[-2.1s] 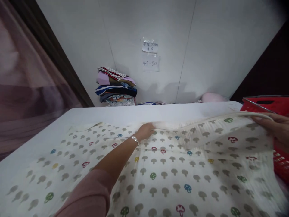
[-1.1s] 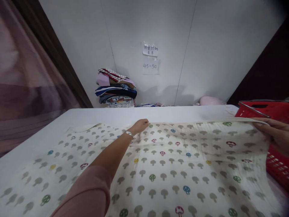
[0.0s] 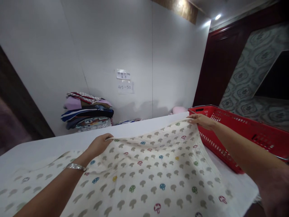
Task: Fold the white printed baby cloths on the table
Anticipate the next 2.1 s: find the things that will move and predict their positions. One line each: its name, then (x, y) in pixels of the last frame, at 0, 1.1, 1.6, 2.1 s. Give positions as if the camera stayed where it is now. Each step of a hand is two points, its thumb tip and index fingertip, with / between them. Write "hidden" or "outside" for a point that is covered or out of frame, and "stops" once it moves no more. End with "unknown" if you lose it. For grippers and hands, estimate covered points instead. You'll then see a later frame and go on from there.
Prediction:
white mushroom-print baby cloth: (122, 178) (120, 178) (124, 171) (123, 172)
left hand: (114, 138)/(113, 141) (121, 125)/(121, 126) (127, 128)/(127, 127) (128, 133)/(130, 131)
right hand: (188, 122)/(187, 121) (185, 114)/(186, 115) (177, 118)/(177, 118) (171, 124)/(172, 121)

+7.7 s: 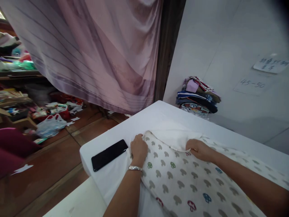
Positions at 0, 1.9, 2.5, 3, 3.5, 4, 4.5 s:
white mushroom-print baby cloth: (226, 190) (197, 168) (197, 168) (190, 168) (187, 164) (189, 168) (188, 168)
left hand: (141, 142)/(143, 136) (143, 141)/(143, 141) (145, 138)/(143, 141) stops
right hand: (191, 148)/(187, 150) (172, 120)/(172, 119) (173, 117)/(171, 115) (171, 110)/(169, 109) unknown

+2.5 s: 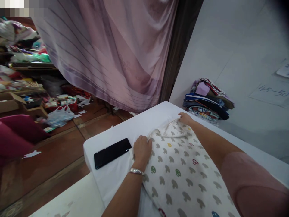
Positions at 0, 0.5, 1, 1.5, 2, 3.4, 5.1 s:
white mushroom-print baby cloth: (205, 181) (197, 178) (194, 175) (195, 178) (194, 178) (201, 175) outside
left hand: (149, 139)/(147, 143) (145, 139)/(145, 142) (147, 140)/(145, 144) (147, 138)/(145, 143) (147, 138)/(145, 143) (144, 138)/(143, 141) (149, 137)/(144, 137)
right hand: (180, 120)/(178, 118) (178, 112)/(177, 111) unknown

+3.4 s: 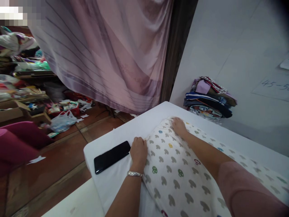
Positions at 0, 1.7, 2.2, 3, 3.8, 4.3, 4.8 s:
white mushroom-print baby cloth: (205, 178) outside outside outside outside outside outside
left hand: (144, 140)/(143, 143) (149, 139)/(144, 139) (218, 144)/(217, 141) (230, 147)/(233, 148) (234, 149)/(230, 148) (236, 149)/(232, 148) (234, 146)/(233, 145)
right hand: (172, 122)/(172, 121) outside outside (273, 170)/(266, 167) (265, 165)/(262, 167) (267, 167)/(264, 168) (267, 165)/(260, 161)

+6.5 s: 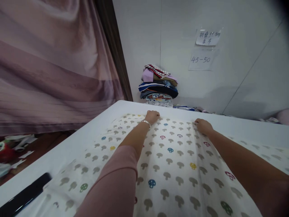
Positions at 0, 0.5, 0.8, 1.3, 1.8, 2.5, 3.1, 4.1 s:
left hand: (159, 117)/(159, 118) (158, 119)/(158, 119) (158, 119)/(158, 118) (157, 114)/(158, 113) (156, 115)/(158, 114) (148, 117)/(148, 117) (142, 117)/(142, 116) (167, 165)/(168, 150)
right hand: (197, 124)/(195, 123) (197, 124)/(195, 123) (197, 124)/(195, 123) (197, 123)/(194, 121) (168, 128)/(168, 122) (168, 128)/(168, 123) (168, 128)/(168, 122) outside/(279, 181)

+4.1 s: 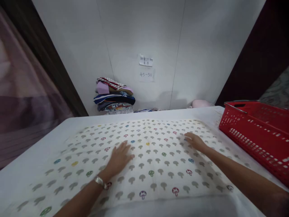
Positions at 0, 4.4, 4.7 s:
white mushroom-print baby cloth: (147, 154) (149, 161) (147, 164)
left hand: (131, 155)/(131, 145) outside/(78, 214) outside

